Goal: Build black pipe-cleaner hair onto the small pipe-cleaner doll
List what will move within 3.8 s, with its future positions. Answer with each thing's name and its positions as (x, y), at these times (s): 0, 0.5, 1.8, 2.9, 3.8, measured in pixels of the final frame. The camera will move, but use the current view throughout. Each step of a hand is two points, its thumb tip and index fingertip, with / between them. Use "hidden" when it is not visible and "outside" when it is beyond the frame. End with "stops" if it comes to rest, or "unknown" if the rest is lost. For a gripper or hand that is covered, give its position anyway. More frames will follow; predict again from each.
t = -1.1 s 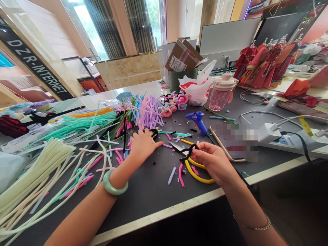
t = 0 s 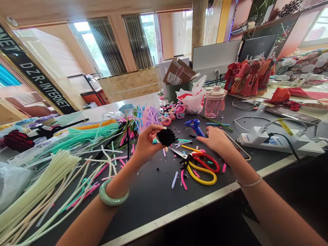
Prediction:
small pipe-cleaner doll with black hair: (160, 137) (159, 141) (157, 132) (173, 146) (177, 152)
blue hot glue gun: (195, 126) (194, 126) (254, 135) (250, 148) (227, 154)
left hand: (170, 143)/(163, 133) (165, 137)/(167, 136) (164, 134)/(155, 126) (181, 161)/(180, 150) (183, 168)/(180, 157)
right hand: (199, 137)/(204, 133) (193, 135)/(199, 132) (237, 134)/(240, 139) (235, 160)/(235, 155) (213, 167)/(220, 165)

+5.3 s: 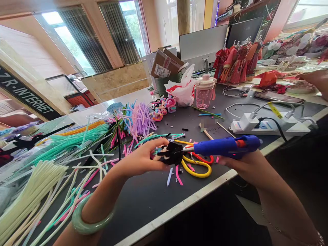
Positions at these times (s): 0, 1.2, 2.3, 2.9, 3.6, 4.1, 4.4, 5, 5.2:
small pipe-cleaner doll with black hair: (167, 153) (166, 155) (165, 155) (164, 155) (163, 155) (163, 156) (164, 154) (167, 142) (167, 141)
blue hot glue gun: (227, 147) (219, 141) (215, 141) (213, 140) (208, 139) (208, 139) (210, 140) (224, 148) (222, 155)
left hand: (171, 170)/(172, 155) (167, 167)/(172, 158) (161, 165)/(175, 157) (157, 165)/(175, 156) (156, 163)/(173, 155) (156, 164)/(173, 157) (159, 162)/(173, 153) (172, 150)/(171, 140) (172, 150)/(172, 138)
right hand: (209, 158)/(214, 156) (205, 155)/(207, 154) (201, 153)/(205, 150) (200, 154)/(205, 152) (197, 153)/(202, 150) (197, 151)/(200, 149) (199, 151)/(201, 149) (204, 152)/(208, 150) (212, 154)/(208, 151)

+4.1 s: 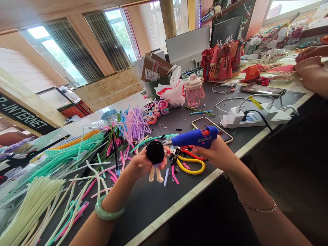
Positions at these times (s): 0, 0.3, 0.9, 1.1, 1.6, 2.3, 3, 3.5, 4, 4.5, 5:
small pipe-cleaner doll with black hair: (155, 158) (156, 156) (159, 144) (159, 144) (158, 144) (158, 144) (158, 144) (159, 144) (162, 147) (151, 144) (156, 147)
blue hot glue gun: (196, 137) (198, 138) (204, 144) (201, 151) (202, 155) (208, 154) (206, 156) (208, 153) (213, 145) (202, 127) (194, 119)
left hand: (149, 167)/(165, 158) (152, 165)/(165, 154) (164, 152)/(162, 142) (163, 151)/(163, 140) (164, 152)/(163, 141) (163, 152)/(163, 142) (166, 152)/(164, 143) (165, 152)/(164, 144) (167, 156)/(167, 148) (162, 150)/(157, 146) (164, 155)/(163, 146)
right hand: (186, 150)/(190, 147) (188, 149)/(191, 147) (193, 150)/(196, 147) (200, 151)/(196, 148) (202, 152)/(197, 151) (199, 155)/(199, 152) (195, 158)/(198, 155) (197, 155)/(199, 152) (198, 150)/(201, 151) (190, 136)/(193, 134) (185, 129)/(188, 130)

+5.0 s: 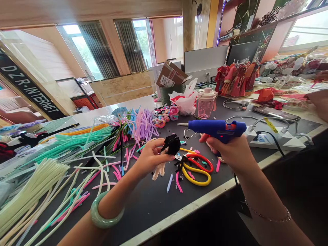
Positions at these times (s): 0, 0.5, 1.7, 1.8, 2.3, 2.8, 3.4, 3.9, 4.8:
small pipe-cleaner doll with black hair: (168, 150) (170, 155) (157, 140) (153, 138) (131, 126) (141, 135) (152, 142) (158, 145) (169, 148)
bent black pipe-cleaner hair piece: (180, 164) (180, 164) (180, 164) (180, 164) (180, 164) (180, 164) (179, 166) (185, 156) (181, 154)
blue hot glue gun: (217, 129) (213, 132) (201, 121) (194, 123) (187, 131) (185, 133) (182, 132) stops
left hand: (176, 159)/(175, 150) (174, 165)/(174, 157) (163, 144)/(160, 142) (160, 141)/(156, 137) (138, 129)/(134, 127) (149, 135)/(143, 135) (155, 142)/(150, 142) (163, 148)/(155, 141) (172, 153)/(171, 145)
right hand: (201, 137)/(203, 139) (200, 144)/(202, 143) (191, 125)/(194, 130) (187, 127)/(190, 131) (185, 135)/(188, 137) (188, 140)/(191, 135) (181, 160)/(183, 161) (187, 150)/(195, 152) (188, 153)/(191, 154)

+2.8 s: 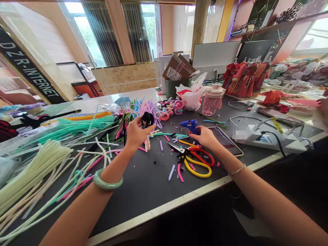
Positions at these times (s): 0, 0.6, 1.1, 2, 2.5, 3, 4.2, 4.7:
small pipe-cleaner doll with black hair: (147, 124) (157, 132) (164, 135) (173, 139) (174, 138) (170, 135) (170, 132) (170, 132)
bent black pipe-cleaner hair piece: (182, 156) (181, 158) (191, 147) (192, 142) (192, 127) (180, 134) (181, 130) (180, 131)
left hand: (154, 126)/(148, 125) (160, 133)/(156, 132) (168, 138)/(161, 131) (176, 144)/(176, 137) (173, 141)/(163, 136) (170, 138)/(173, 138) (173, 139)/(175, 141) (172, 139)/(174, 141)
right hand: (190, 135)/(194, 130) (183, 153)/(185, 154) (193, 142)/(200, 144) (197, 143)/(199, 145) (190, 131)/(189, 130) (179, 137)/(176, 138) (184, 138)/(181, 139) (190, 138)/(180, 140)

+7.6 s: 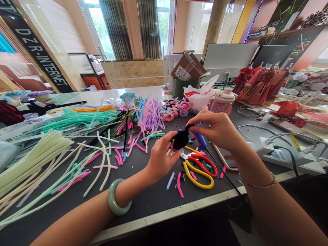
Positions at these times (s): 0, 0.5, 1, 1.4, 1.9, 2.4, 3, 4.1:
small pipe-cleaner doll with black hair: (178, 142) (179, 143) (183, 146) (187, 149) (186, 148) (185, 147) (186, 146) (184, 148)
bent black pipe-cleaner hair piece: (188, 128) (189, 130) (196, 139) (201, 147) (204, 141) (183, 120) (184, 121) (182, 126)
left hand: (179, 149)/(176, 134) (179, 149)/(177, 136) (180, 153)/(183, 146) (181, 157)/(186, 157) (186, 159)/(183, 147) (188, 151)/(174, 133) (187, 151)/(174, 132) (179, 152)/(176, 131)
right hand: (188, 128)/(185, 128) (190, 129)/(185, 131) (197, 137)/(192, 141) (206, 145)/(200, 149) (210, 145)/(211, 135) (201, 134)/(199, 132) (197, 136)/(194, 140) (185, 147)/(185, 139)

